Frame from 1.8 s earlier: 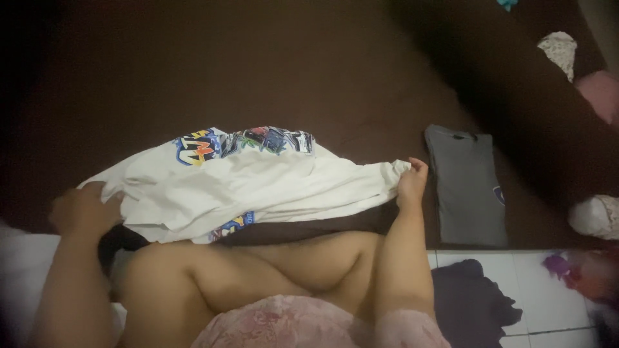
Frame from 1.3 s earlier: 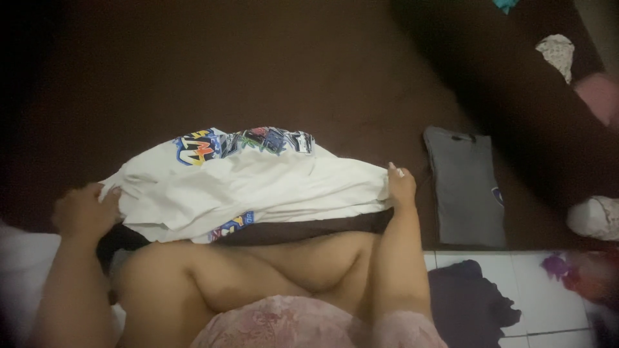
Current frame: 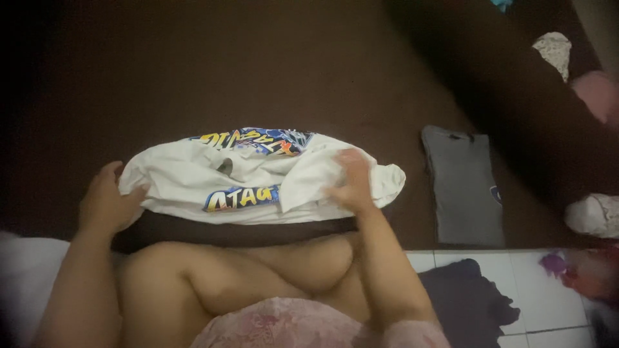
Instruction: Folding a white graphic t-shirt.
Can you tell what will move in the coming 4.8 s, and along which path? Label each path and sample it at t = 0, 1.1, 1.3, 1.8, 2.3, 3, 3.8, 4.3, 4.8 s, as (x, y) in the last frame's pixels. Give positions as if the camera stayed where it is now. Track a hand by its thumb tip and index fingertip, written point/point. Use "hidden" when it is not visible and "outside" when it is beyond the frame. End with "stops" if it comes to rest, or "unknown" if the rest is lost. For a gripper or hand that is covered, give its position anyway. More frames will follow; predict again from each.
white graphic t-shirt: (256, 178) (250, 177) (251, 176) (251, 178) (260, 178) (261, 178) (269, 178) stops
left hand: (145, 187)/(118, 166) (134, 188)/(118, 159) (165, 171)/(159, 153) (172, 170)/(166, 168) (182, 175)/(174, 165) (190, 186)/(188, 179) (215, 185)/(224, 177) (217, 186)/(224, 182) (216, 186)/(228, 182)
right hand: (322, 189)/(335, 159) (406, 160)/(417, 154) (347, 170)/(353, 159) (358, 166)/(354, 165) (358, 165)/(367, 161) (342, 182)/(349, 173) (348, 173)/(353, 167) (333, 167)/(334, 155) (314, 165)/(315, 160)

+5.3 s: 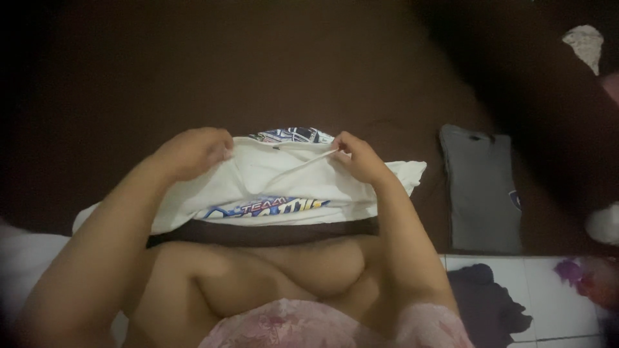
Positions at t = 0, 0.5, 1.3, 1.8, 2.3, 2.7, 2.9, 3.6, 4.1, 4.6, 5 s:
white graphic t-shirt: (273, 179) (271, 180) (267, 187) (279, 167) (285, 162) (298, 142) (310, 125) (316, 136) (341, 83) (363, 69) (285, 138)
left hand: (226, 155)/(226, 151) (173, 164)/(173, 163) (159, 196)/(148, 194) (144, 133)/(121, 108) (106, 68)/(90, 66) (132, 82)/(116, 62) (130, 65)/(121, 52) (188, 77)/(180, 56) outside unknown
right hand: (332, 156)/(335, 149) (352, 164)/(354, 160) (373, 175)/(376, 171) (434, 116)/(434, 119) (420, 143)/(455, 105) (466, 88)/(467, 85) (504, 56)/(499, 51) (505, 64)/(457, 77) (536, 35)/(502, 21) (448, 120)/(443, 110) (318, 237)/(322, 217)

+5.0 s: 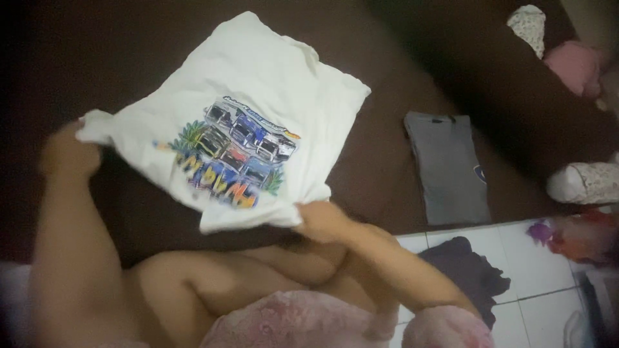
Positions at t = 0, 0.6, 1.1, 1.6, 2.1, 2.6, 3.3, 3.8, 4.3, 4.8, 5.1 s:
white graphic t-shirt: (253, 130) (235, 137) (241, 134) (237, 136) (245, 150) (238, 152) (244, 165) (248, 167) (239, 164) (231, 136) (240, 122)
left hand: (91, 137)/(81, 121) (101, 172)/(60, 145) (109, 157)/(75, 138) (80, 142)/(49, 114) (91, 157)/(64, 136) (111, 157)/(61, 132) (90, 153)/(44, 146) (87, 170)/(81, 177) (63, 149)/(55, 147) unknown
right hand: (296, 227)/(298, 207) (351, 133)/(356, 128) (362, 104)/(373, 94) (384, 131)/(396, 120) (406, 183)/(415, 173) (402, 157)/(408, 164) (399, 153)/(419, 147) (340, 95)/(349, 88) (346, 71)/(352, 71) (364, 38)/(375, 32) (352, 80)/(370, 54)

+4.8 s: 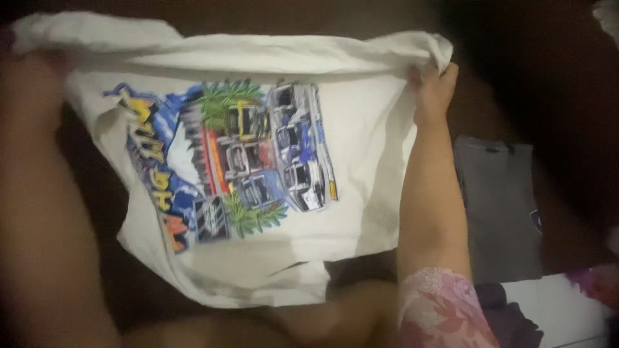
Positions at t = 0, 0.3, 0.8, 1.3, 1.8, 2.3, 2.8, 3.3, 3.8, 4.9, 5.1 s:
white graphic t-shirt: (256, 155) (269, 146) (282, 145) (272, 137) (270, 134) (271, 135) (267, 138) (272, 141) (268, 145) (272, 140) (268, 138)
right hand: (427, 64)/(440, 57) (402, 109)/(430, 82) (443, 198)/(456, 202) (434, 210)/(435, 217) (435, 207)/(436, 213) (444, 206)/(437, 214) (443, 221)/(443, 228) (440, 223)/(442, 228) (434, 211)/(445, 224) (385, 214)/(397, 188) (388, 209)/(400, 186)

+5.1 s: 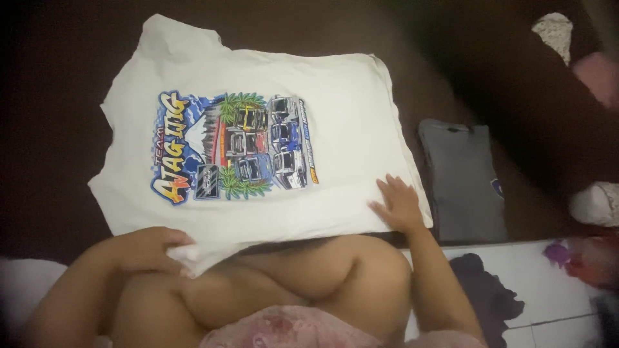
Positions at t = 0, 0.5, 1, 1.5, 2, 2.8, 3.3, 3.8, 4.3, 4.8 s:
white graphic t-shirt: (253, 145) (270, 149) (264, 145) (256, 148) (255, 145) stops
left hand: (182, 262)/(187, 245) (123, 129)/(108, 121) (117, 106)/(99, 98) (114, 110)/(98, 109) (122, 93)/(122, 99) (267, 155)/(251, 124) (205, 154)/(175, 129) (291, 235)/(276, 176) (284, 239)/(271, 177) (174, 168)/(127, 156)
right hand: (372, 202)/(381, 180) (364, 151)/(376, 134) (400, 117)/(412, 111) (393, 114)/(403, 115) (392, 97)/(393, 100) (274, 150)/(276, 127) (377, 147)/(398, 135) (288, 216)/(290, 173) (284, 206)/(283, 174) (387, 176)/(411, 162)

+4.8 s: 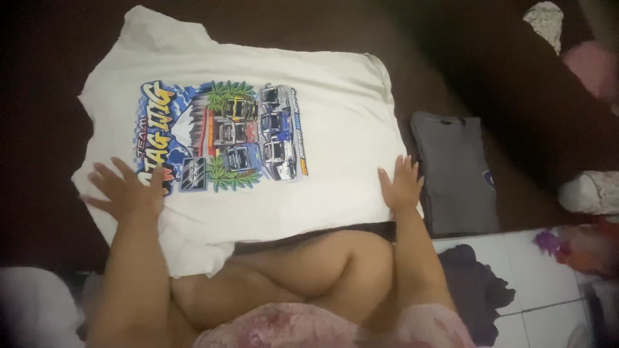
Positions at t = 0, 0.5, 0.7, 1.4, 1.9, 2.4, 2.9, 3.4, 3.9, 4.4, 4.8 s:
white graphic t-shirt: (244, 140) (244, 140) (244, 140) (247, 138) (241, 136) (237, 130) (242, 118) (243, 108) (244, 111) stops
left hand: (165, 168)/(117, 157) (214, 182)/(183, 155) (156, 177)/(116, 159) (129, 251)/(134, 228) (118, 206)/(126, 192) (122, 191)/(122, 191) (112, 132)/(105, 133) (101, 115)/(102, 117) (92, 188)/(74, 188) (99, 180)/(98, 182) (86, 173)/(91, 182)
right hand: (380, 170)/(403, 155) (336, 183)/(343, 156) (379, 175)/(397, 157) (394, 225)/(403, 200) (416, 188)/(410, 177) (411, 162)/(411, 163) (408, 137)/(413, 136) (411, 122)/(417, 125) (409, 152)/(416, 150) (412, 152)/(413, 152) (407, 154)/(413, 151)

